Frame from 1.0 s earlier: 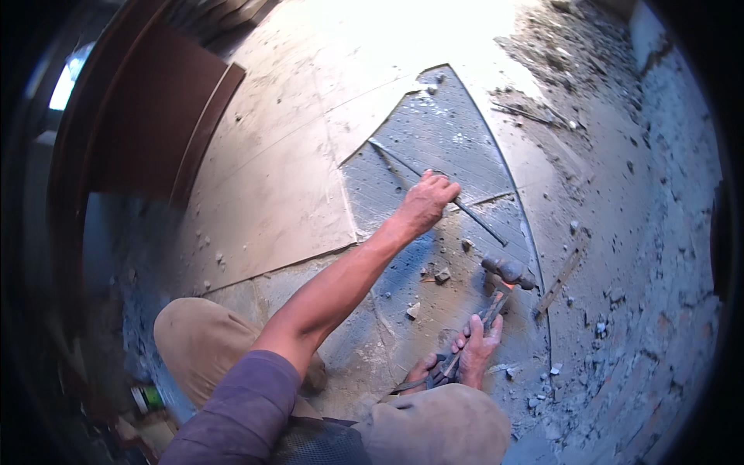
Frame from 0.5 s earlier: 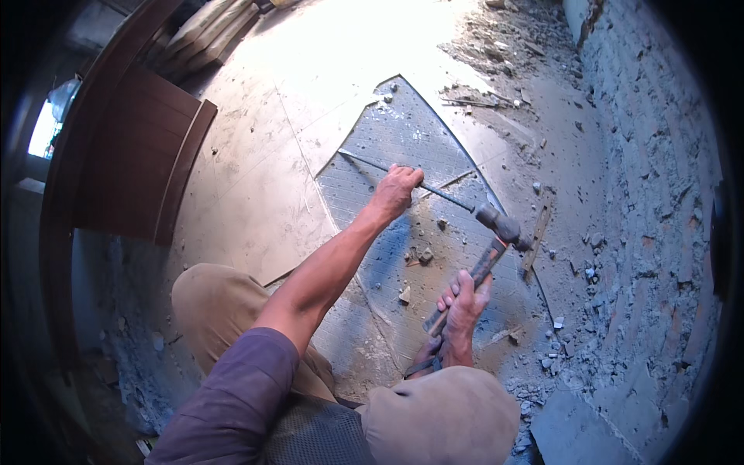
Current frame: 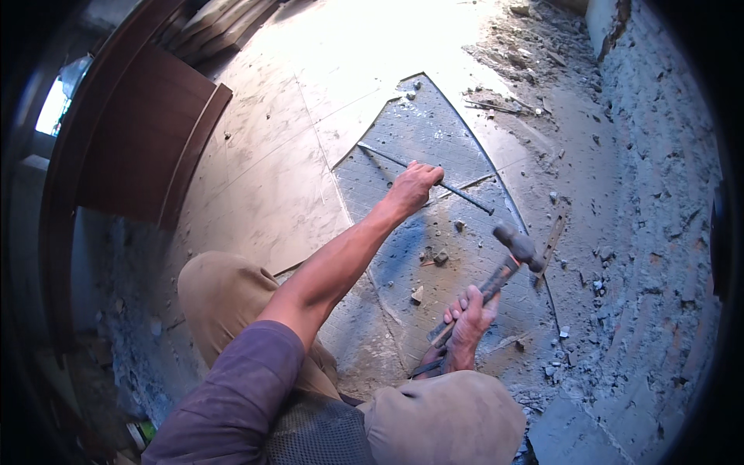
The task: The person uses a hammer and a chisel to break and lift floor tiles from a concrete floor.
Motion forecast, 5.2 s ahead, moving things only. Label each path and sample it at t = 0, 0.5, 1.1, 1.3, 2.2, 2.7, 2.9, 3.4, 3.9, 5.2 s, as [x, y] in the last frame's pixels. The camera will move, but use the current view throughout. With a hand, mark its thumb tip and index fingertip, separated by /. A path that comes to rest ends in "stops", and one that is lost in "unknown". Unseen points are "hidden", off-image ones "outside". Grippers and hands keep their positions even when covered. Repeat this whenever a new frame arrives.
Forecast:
long steel chisel: [425, 177] [425, 178] [418, 184] [424, 183] [421, 187] [419, 186] [423, 187] [417, 189] [417, 189] [215, 185]
ball-peen hammer: [492, 285] [503, 288] [521, 296] [502, 288] [525, 313] [521, 309] [479, 286] [470, 289] [472, 288] hidden
left hand: [426, 180]/[437, 177] [427, 182]/[436, 180] [423, 188]/[433, 187] [426, 187]/[435, 185] [426, 192]/[434, 191] [426, 191]/[433, 191] [428, 191]/[432, 192] [428, 205]/[440, 189] [429, 208]/[440, 189] [257, 157]/[246, 166]
right hand: [477, 287]/[485, 285] [488, 288]/[492, 292] [505, 290]/[507, 294] [487, 280]/[487, 287] [507, 296]/[503, 304] [503, 294]/[499, 304] [468, 284]/[469, 287] [461, 282]/[460, 285] [460, 282]/[460, 286] [480, 232]/[492, 209]

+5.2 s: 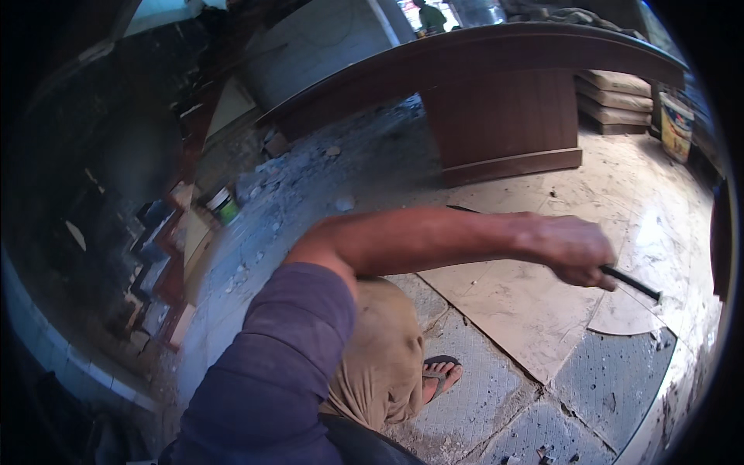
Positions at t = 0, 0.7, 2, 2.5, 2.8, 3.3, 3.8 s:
long steel chisel: [560, 251] [417, 234] [411, 244] [423, 245] [426, 252] [421, 246] [426, 245]
broken cream tile piece: [622, 317] [626, 310] [625, 309] [623, 303] [629, 310] [642, 282] [640, 283]
left hand: [604, 287]/[587, 274] [453, 246]/[448, 245] [442, 260]/[442, 256] [456, 263]/[456, 259] [459, 268]/[455, 266] [451, 268]/[452, 267] [457, 264]/[457, 265]
right hand: [574, 461]/[593, 457] [583, 324]/[592, 313] [595, 324]/[601, 309] [602, 325]/[607, 316] [621, 319]/[628, 307] [631, 259]/[636, 258] [627, 266]/[632, 263]

